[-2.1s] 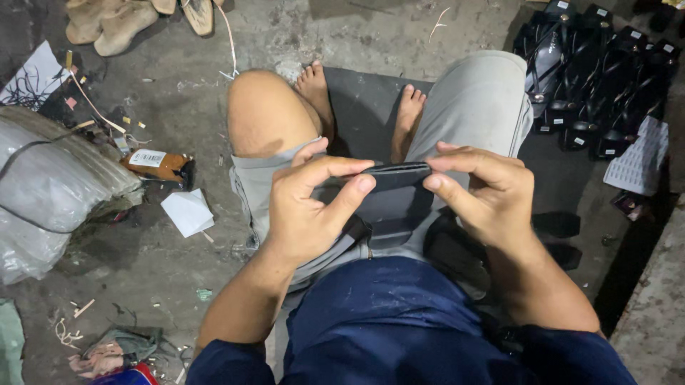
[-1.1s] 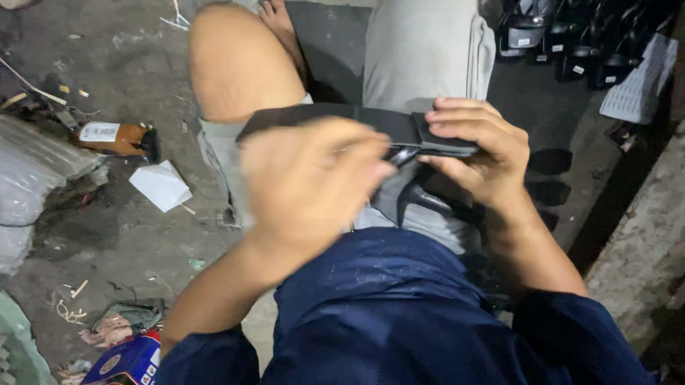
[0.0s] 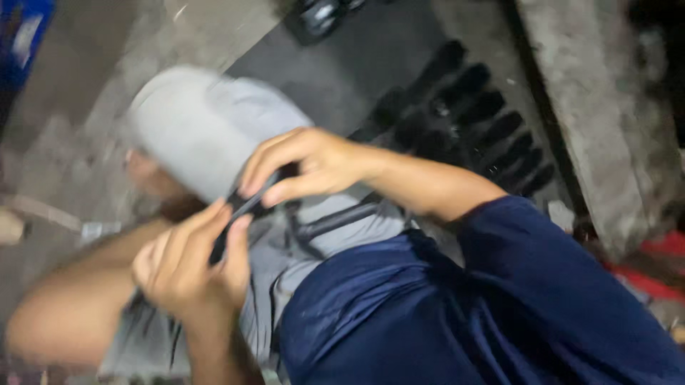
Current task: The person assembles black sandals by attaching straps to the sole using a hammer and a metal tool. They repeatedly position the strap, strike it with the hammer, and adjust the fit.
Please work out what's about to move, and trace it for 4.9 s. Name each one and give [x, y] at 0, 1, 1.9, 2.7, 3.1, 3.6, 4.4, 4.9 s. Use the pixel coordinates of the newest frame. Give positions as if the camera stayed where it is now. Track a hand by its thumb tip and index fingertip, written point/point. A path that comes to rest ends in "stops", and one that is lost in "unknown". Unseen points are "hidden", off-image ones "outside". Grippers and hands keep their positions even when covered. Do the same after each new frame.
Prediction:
black strapped sandal: [244, 205] [249, 200] [264, 322] [213, 303] [222, 282] [217, 278] [223, 266] [188, 220]
left hand: [245, 214]/[228, 213] [258, 208]/[238, 206] [284, 335]/[253, 332] [252, 346]/[206, 348] [268, 323]/[230, 333] [254, 335]/[232, 331] [232, 292]/[202, 282] [216, 279]/[195, 253]
right hand: [271, 202]/[256, 190] [301, 173]/[280, 165] [324, 373]/[285, 354] [259, 326]/[221, 309] [261, 318]/[255, 306] [262, 316]/[254, 308] [246, 250]/[235, 247] [238, 255]/[209, 199]

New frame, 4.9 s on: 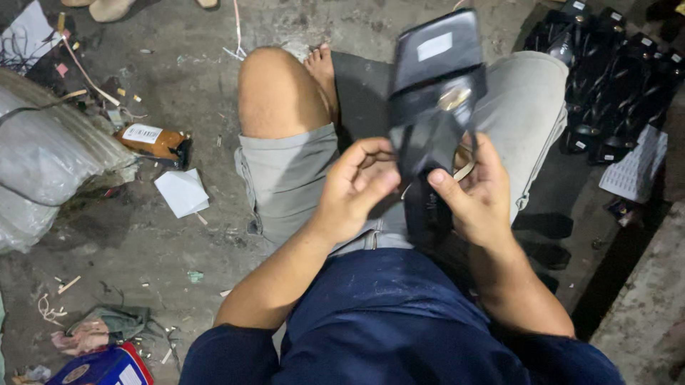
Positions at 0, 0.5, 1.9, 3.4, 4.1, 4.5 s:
black strapped sandal: [433, 123] [405, 142] [401, 179] [372, 184] [372, 194] [371, 192]
black hammer: hidden hidden hidden [482, 249] [447, 267] [448, 253]
left hand: [393, 172]/[397, 145] [391, 165]/[393, 154] [381, 159]/[382, 162] [376, 261]/[369, 145] [383, 248]/[367, 153] [393, 236]/[367, 153]
right hand: [431, 174]/[449, 127] [417, 181]/[413, 171] [423, 218]/[432, 216] [444, 251]/[440, 235] [410, 266]/[407, 256] [408, 259]/[403, 249]

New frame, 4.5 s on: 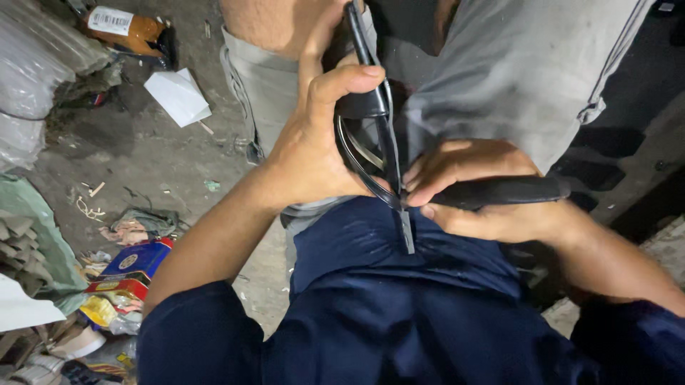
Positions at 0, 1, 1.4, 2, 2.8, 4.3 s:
black strapped sandal: [380, 128] [381, 142] [385, 150] [405, 172] [414, 148] [406, 153]
black hammer: [482, 194] [494, 119] [514, 118] [567, 163] [550, 156] [502, 199]
left hand: [409, 184]/[372, 70] [387, 138]/[360, 10] [387, 132]/[366, 12] [418, 188]/[420, 83] [421, 147]/[430, 107] [420, 207]/[451, 134]
right hand: [428, 212]/[422, 201] [442, 142]/[434, 128] [444, 137]/[437, 123] [478, 195]/[462, 177] [475, 157]/[479, 145] [451, 204]/[454, 198]

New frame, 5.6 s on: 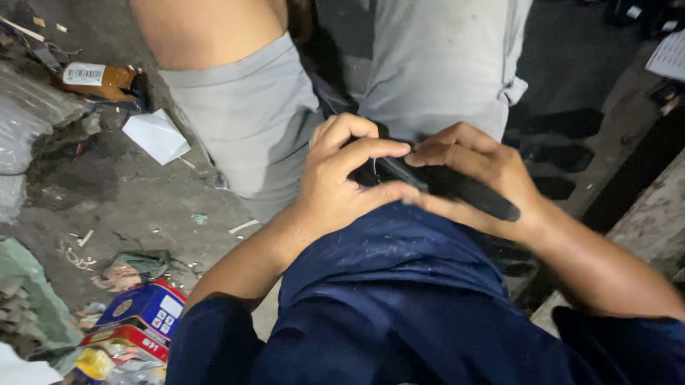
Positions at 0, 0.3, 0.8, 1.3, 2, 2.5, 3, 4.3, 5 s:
black strapped sandal: [375, 160] [357, 137] [350, 128] [360, 133] [384, 129] [369, 129] [371, 153] [406, 183] [355, 121]
black hammer: [462, 187] [454, 216] [466, 200] [468, 216] [481, 212] [469, 222] [483, 212] [511, 192] [493, 167]
left hand: [410, 194]/[396, 138] [374, 187]/[294, 65] [374, 211]/[344, 91] [378, 223]/[362, 120] [392, 228]/[391, 146] [390, 220]/[369, 124] [349, 164]/[296, 25] [398, 205]/[403, 114] [309, 102]/outside
right hand: [413, 205]/[417, 158] [400, 202]/[420, 177] [423, 215]/[423, 203] [422, 229]/[422, 220] [435, 232]/[433, 223] [423, 230]/[423, 222] [438, 230]/[433, 220] [450, 208]/[449, 196] [465, 164]/[462, 113]

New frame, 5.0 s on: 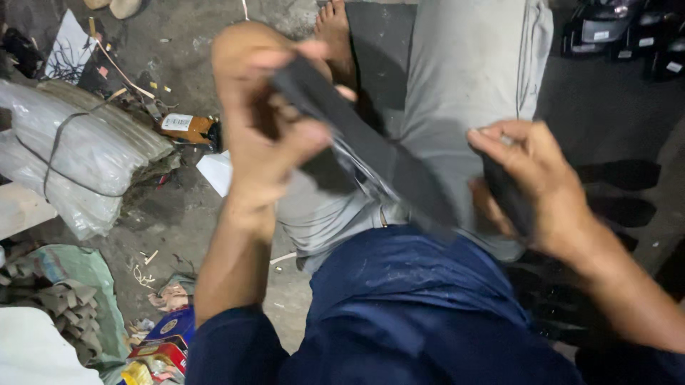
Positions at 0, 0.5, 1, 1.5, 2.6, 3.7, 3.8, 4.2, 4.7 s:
black strapped sandal: [364, 150] [346, 117] [356, 122] [379, 124] [379, 135] [429, 105] [373, 98] [358, 139] [364, 145]
black hammer: [505, 195] [463, 189] [463, 189] [463, 189] [463, 189] [463, 189] hidden hidden hidden
left hand: [327, 135]/[283, 64] [252, 117]/[206, 84] [278, 140]/[221, 114] [279, 123]/[239, 88] [318, 166]/[244, 139] [360, 134]/[362, 109] [334, 128]/[342, 101] [297, 173]/[238, 77] [302, 177]/[249, 87]
right hand: [478, 191]/[470, 144] [484, 176]/[512, 120] [468, 141]/[473, 127] [486, 162]/[493, 129] [564, 155]/[557, 136] [488, 188]/[506, 78] [416, 212]/[419, 126] [429, 179]/[414, 142] [428, 180]/[414, 143]

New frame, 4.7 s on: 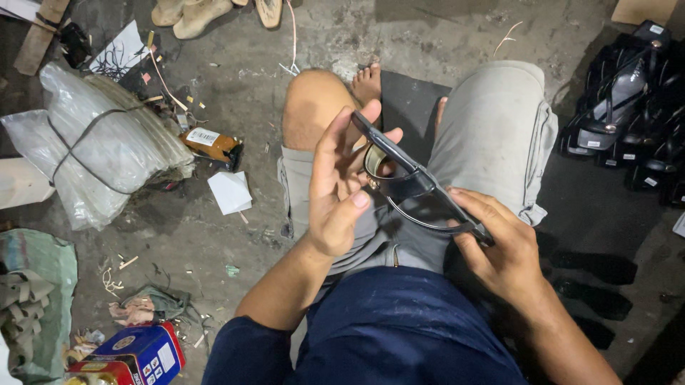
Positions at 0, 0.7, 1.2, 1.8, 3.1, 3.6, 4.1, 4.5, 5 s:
black strapped sandal: [417, 182] [393, 203] [403, 206] [435, 214] [404, 123] outside outside outside [410, 23]
black hammer: hidden [488, 230] [538, 248] [525, 259] [469, 242] stops
left hand: [367, 191]/[343, 110] [411, 252]/[391, 169] [412, 255]/[405, 180] [437, 265]/[444, 205] [371, 91]/[333, 31] [391, 31]/outside [399, 35]/outside [409, 46]/[381, 5] [327, 19]/[317, 2]
right hand: [456, 228]/[455, 192] [480, 258]/[478, 227] [513, 258]/[516, 216] [473, 273]/[476, 257] [457, 214]/[475, 170] outside outside outside [472, 109]/[478, 79]

